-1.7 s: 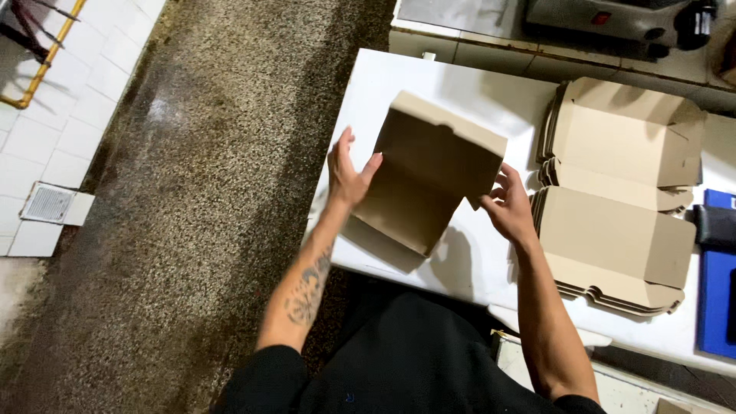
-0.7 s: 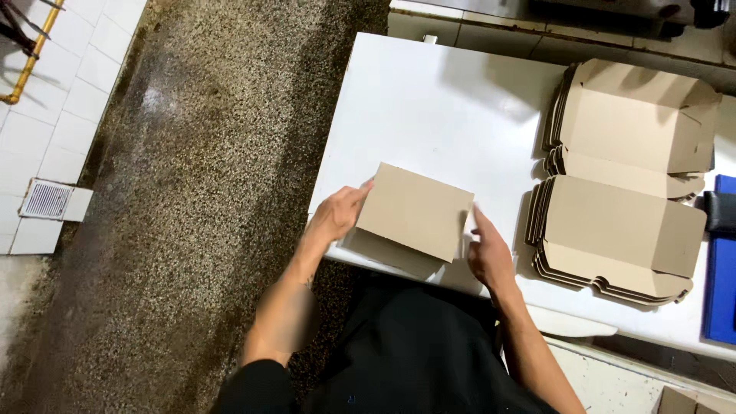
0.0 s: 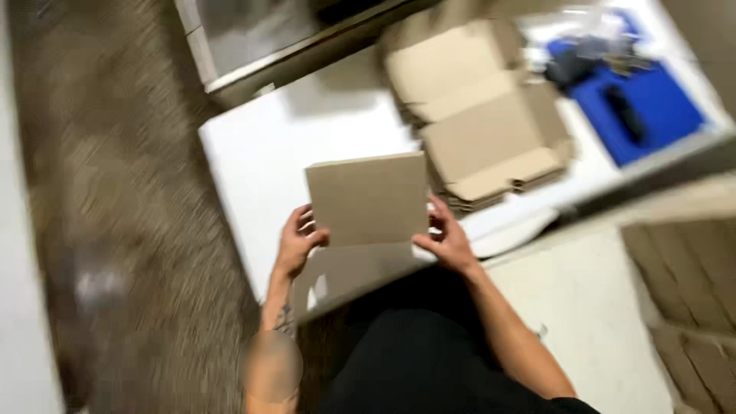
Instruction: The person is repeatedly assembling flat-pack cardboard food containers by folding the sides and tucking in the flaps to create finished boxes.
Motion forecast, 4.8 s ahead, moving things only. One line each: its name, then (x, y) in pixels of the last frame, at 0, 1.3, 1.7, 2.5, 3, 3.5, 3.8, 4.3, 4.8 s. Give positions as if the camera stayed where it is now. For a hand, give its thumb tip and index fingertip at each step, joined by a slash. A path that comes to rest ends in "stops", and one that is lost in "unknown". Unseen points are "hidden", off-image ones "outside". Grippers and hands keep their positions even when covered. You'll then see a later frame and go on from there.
brown cardboard clamshell box: (368, 201) (620, 289) (627, 290) (607, 274) stops
brown cardboard clamshell box: (477, 109) (477, 109) (477, 109) (477, 109) (477, 109) (477, 109) (474, 93) (474, 87) (331, 182)
left hand: (335, 230)/(313, 203) (588, 258)/(582, 246) (596, 258)/(588, 245) (509, 236)/(490, 244) (361, 225)/(354, 238) (351, 225)/(345, 236) (354, 219)/(348, 230) (388, 193)/(386, 205) (291, 194)/(325, 183)
right hand: (411, 240)/(426, 197) (620, 348)/(632, 353) (647, 355)/(654, 356) (567, 347)/(572, 370) (453, 234)/(469, 248) (425, 162)/(442, 157) (442, 156)/(443, 155) (447, 139)/(444, 139) (355, 242)/(334, 237)

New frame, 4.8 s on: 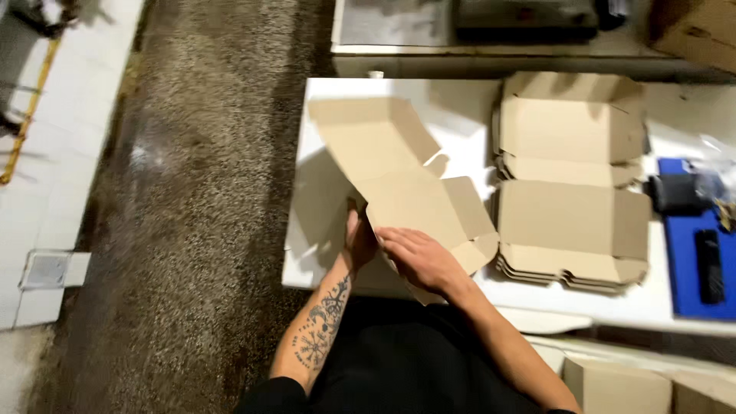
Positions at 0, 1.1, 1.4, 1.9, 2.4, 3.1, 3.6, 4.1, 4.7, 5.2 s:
brown cardboard clamshell box: (400, 190) (356, 172) (352, 174) (351, 173) (349, 174) (355, 171) (359, 174) (361, 180) (349, 197) (349, 198)
left hand: (364, 184)/(396, 190) (380, 224)/(387, 218) (383, 223)/(394, 215) (382, 225)/(399, 216) (366, 236)/(376, 218) (337, 228)/(343, 223) (343, 224)/(346, 222) (358, 230)/(350, 212) (391, 186)/(407, 155) (394, 181)/(396, 175)
right hand: (396, 254)/(381, 240) (430, 238)/(428, 233) (413, 224)/(412, 223) (405, 223)/(404, 223) (417, 229)/(419, 224) (410, 226)/(410, 223) (420, 227)/(417, 225) (442, 202)/(448, 188) (442, 211)/(448, 215) (444, 206)/(438, 197)

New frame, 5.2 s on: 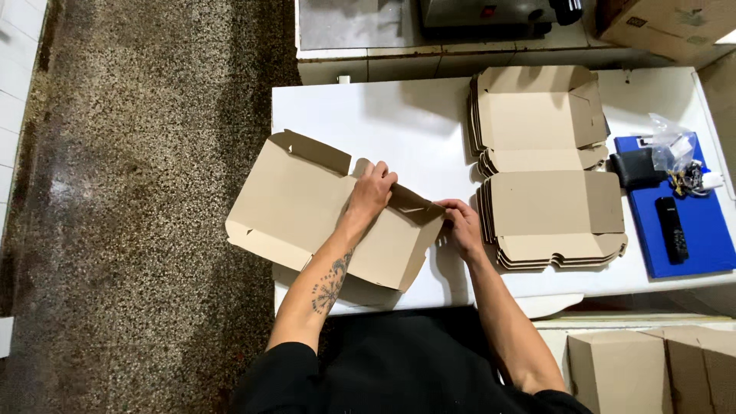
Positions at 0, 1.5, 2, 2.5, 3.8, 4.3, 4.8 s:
brown cardboard clamshell box: (338, 213) (342, 203) (340, 201) (348, 196) (371, 180) stops
left hand: (386, 190)/(389, 184) (395, 185)/(405, 183) (401, 177)/(400, 175) (314, 195)/(322, 183) (342, 242)/(346, 237) (346, 241)/(350, 237) (323, 268)/(312, 229)
right hand: (444, 210)/(436, 201) (425, 206)/(424, 206) (446, 213)/(450, 209) (436, 230)/(438, 222) (381, 225)/(379, 224) stops

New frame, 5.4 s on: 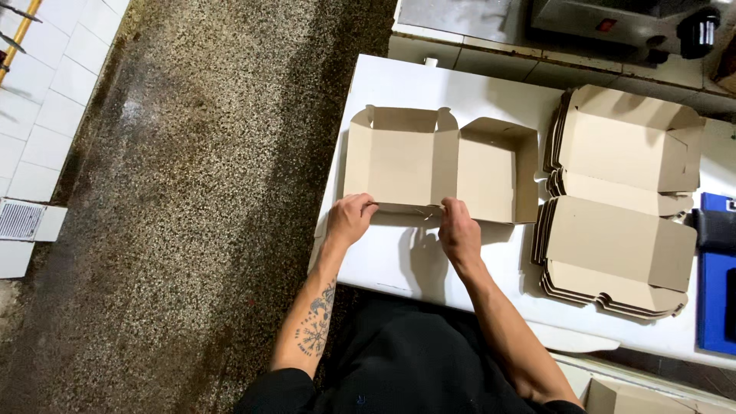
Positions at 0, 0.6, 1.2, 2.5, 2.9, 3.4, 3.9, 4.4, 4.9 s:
brown cardboard clamshell box: (444, 164) (447, 165) (446, 161) (446, 163) (444, 162) (448, 159) (440, 154) (434, 153) (429, 154)
left hand: (376, 208)/(373, 209) (381, 206)/(383, 202) (391, 209)/(394, 207) (380, 210)/(377, 211) (381, 213)/(380, 215) (395, 214)/(392, 217) (377, 213)/(383, 211) (355, 194)/(367, 182) (423, 221)/(419, 221)
right hand: (447, 213)/(444, 204) (442, 214)/(438, 204) (436, 209)/(433, 204) (406, 208)/(406, 210) (402, 208)/(401, 211) (405, 210)/(408, 210) (410, 221)/(419, 217) (467, 211)/(470, 195) (428, 269)/(430, 247)

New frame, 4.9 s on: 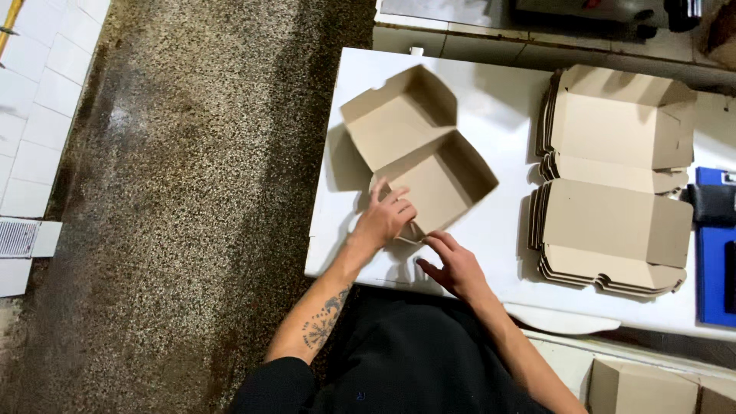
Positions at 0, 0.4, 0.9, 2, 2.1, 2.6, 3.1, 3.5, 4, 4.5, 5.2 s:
brown cardboard clamshell box: (416, 147) (417, 150) (414, 155) (398, 154) (396, 155) (400, 151) (408, 152) (408, 155) (412, 155) (439, 163) (428, 218)
left hand: (414, 216)/(410, 215) (424, 208)/(425, 211) (422, 207)/(427, 212) (365, 215)/(376, 204) (374, 212)/(381, 203) (394, 203)/(388, 206) (403, 208)/(398, 216) (401, 207)/(397, 212) (351, 184)/(339, 196) (398, 182)/(370, 161) (370, 205)/(386, 198)
right hand: (422, 264)/(423, 241) (460, 240)/(459, 235) (464, 228)/(463, 228) (434, 223)/(457, 199) (430, 219)/(440, 191) (425, 214)/(420, 210) (427, 215)/(420, 208) (428, 216)/(422, 213) (469, 218)/(470, 216) (470, 209)/(489, 202) (488, 251)/(473, 219)

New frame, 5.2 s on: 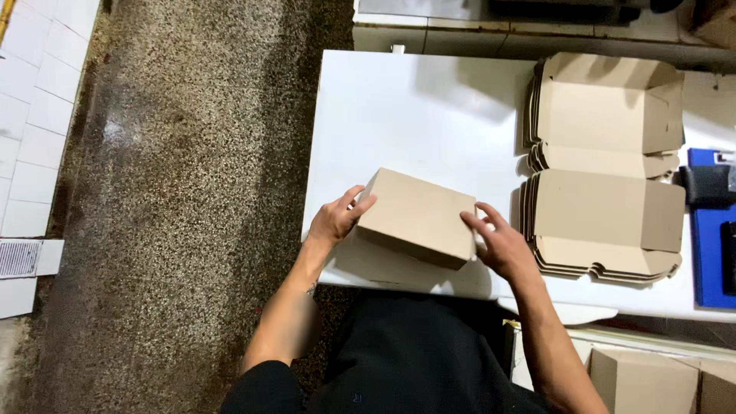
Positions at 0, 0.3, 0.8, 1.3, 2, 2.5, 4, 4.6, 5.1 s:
brown cardboard clamshell box: (416, 216) (417, 218) (433, 212) (625, 294) outside outside outside stops
flat brown cardboard box blank: (606, 167) (606, 167) (606, 167) (606, 167) (606, 167) (606, 167) (606, 167) (615, 155) (627, 152)
left hand: (358, 207)/(373, 199) (355, 215)/(380, 201) (392, 214)/(372, 176) (523, 239)/(516, 223) (651, 402)/(641, 381) (655, 391)/(634, 371) (419, 211)/(417, 213) (400, 208)/(401, 211) (394, 206)/(395, 208)
right hand: (479, 246)/(461, 215) (469, 270)/(458, 221) (449, 251)/(484, 213) (589, 363)/(643, 349) outside outside (541, 219)/(552, 219) (558, 193)/(553, 189) (586, 185)/(582, 178)

